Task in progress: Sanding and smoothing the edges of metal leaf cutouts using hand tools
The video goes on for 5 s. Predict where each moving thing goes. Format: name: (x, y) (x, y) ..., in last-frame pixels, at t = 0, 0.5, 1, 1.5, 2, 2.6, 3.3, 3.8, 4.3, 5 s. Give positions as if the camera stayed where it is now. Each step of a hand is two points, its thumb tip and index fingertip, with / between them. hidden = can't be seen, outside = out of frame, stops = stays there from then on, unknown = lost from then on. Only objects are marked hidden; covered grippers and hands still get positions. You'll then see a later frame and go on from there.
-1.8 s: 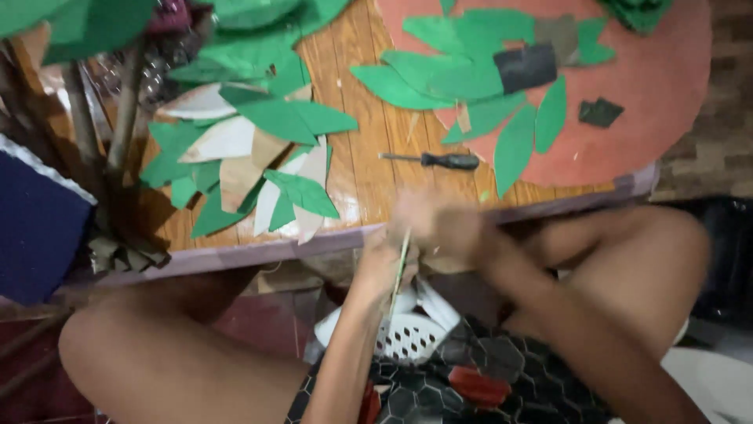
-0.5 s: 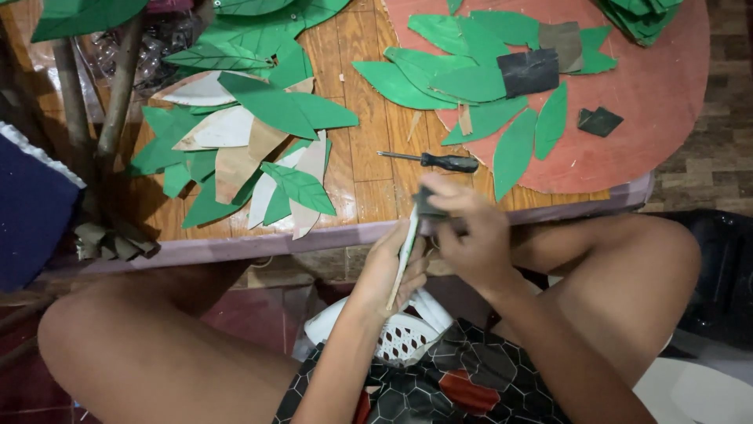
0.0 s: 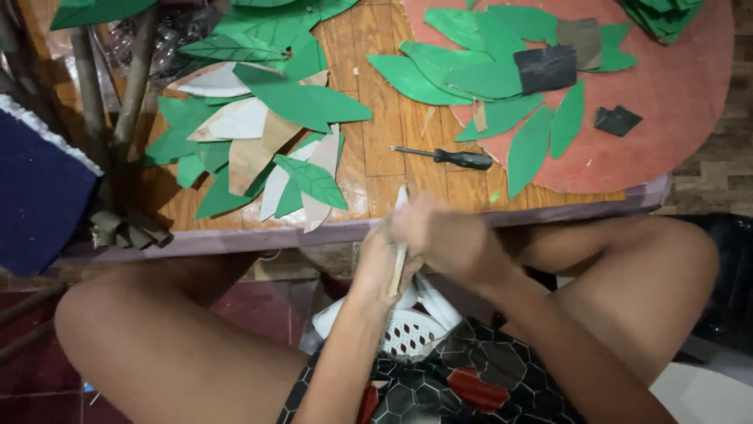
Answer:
white-backed leaf cutout: (400, 244) (399, 242) (394, 242) (390, 230) (396, 248) (392, 256) (396, 238) (396, 247) (392, 237) (391, 228)
left hand: (402, 206)/(407, 215) (391, 213)/(402, 226) (390, 209)/(398, 220) (383, 212)/(388, 214) (392, 211)/(404, 225) (389, 222)/(399, 235) (394, 218)/(410, 227) (383, 229)/(392, 239) (400, 216)/(412, 234) (366, 204)/(380, 208)
right hand: (424, 238)/(399, 215) (438, 236)/(408, 217) (409, 244)/(391, 224) (399, 274)/(385, 251) (405, 245)/(390, 217) (405, 240)/(394, 222) (405, 244)/(396, 228) (425, 242)/(393, 219) (412, 294)/(380, 283) (478, 191)/(486, 158)

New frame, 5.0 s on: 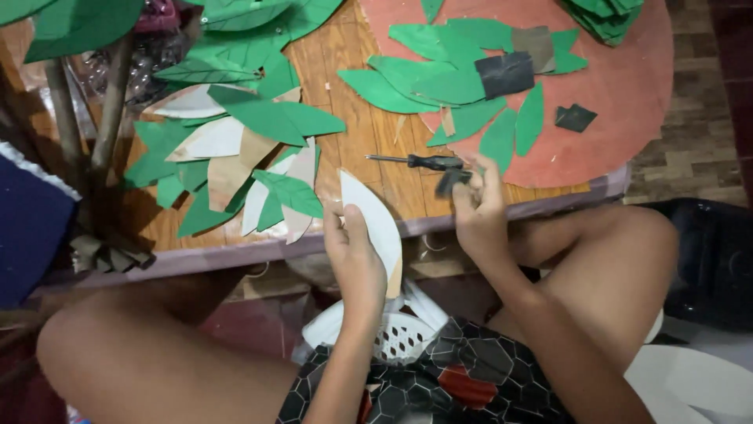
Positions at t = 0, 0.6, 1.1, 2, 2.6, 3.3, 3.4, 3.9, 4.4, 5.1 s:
white-backed leaf cutout: (376, 230) (381, 228) (378, 224) (373, 233) (364, 251) (395, 247) (399, 248) (413, 260) (422, 272) (407, 256)
small folded dark sandpaper: (453, 183) (427, 236) (431, 245) (424, 255) (431, 249) (420, 236) (424, 233) (444, 221) (478, 185) (444, 193)
left hand: (351, 209)/(365, 211) (360, 212)/(368, 210) (361, 218)/(365, 211) (353, 228)/(359, 223) (342, 222)/(361, 239) (380, 223)/(384, 220) (388, 223)/(409, 227) (406, 230)/(429, 240) (416, 243)/(437, 258) (396, 223)/(415, 233)
right hand: (461, 192)/(466, 160) (390, 251)/(403, 237) (402, 242)/(403, 234) (398, 246)/(396, 243) (409, 244)/(414, 253) (389, 272)/(398, 187) (394, 264)/(403, 176) (423, 244)/(422, 173) (455, 186)/(452, 155) (456, 204)/(453, 164)

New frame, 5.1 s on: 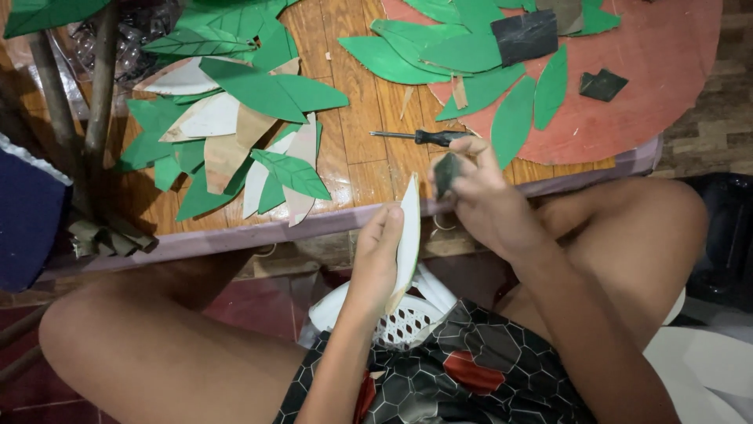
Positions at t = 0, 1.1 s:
small folded dark sandpaper: (446, 174) (429, 188)
left hand: (395, 207)/(416, 217) (392, 205)/(404, 227)
right hand: (459, 186)/(456, 142) (426, 183)/(419, 173)

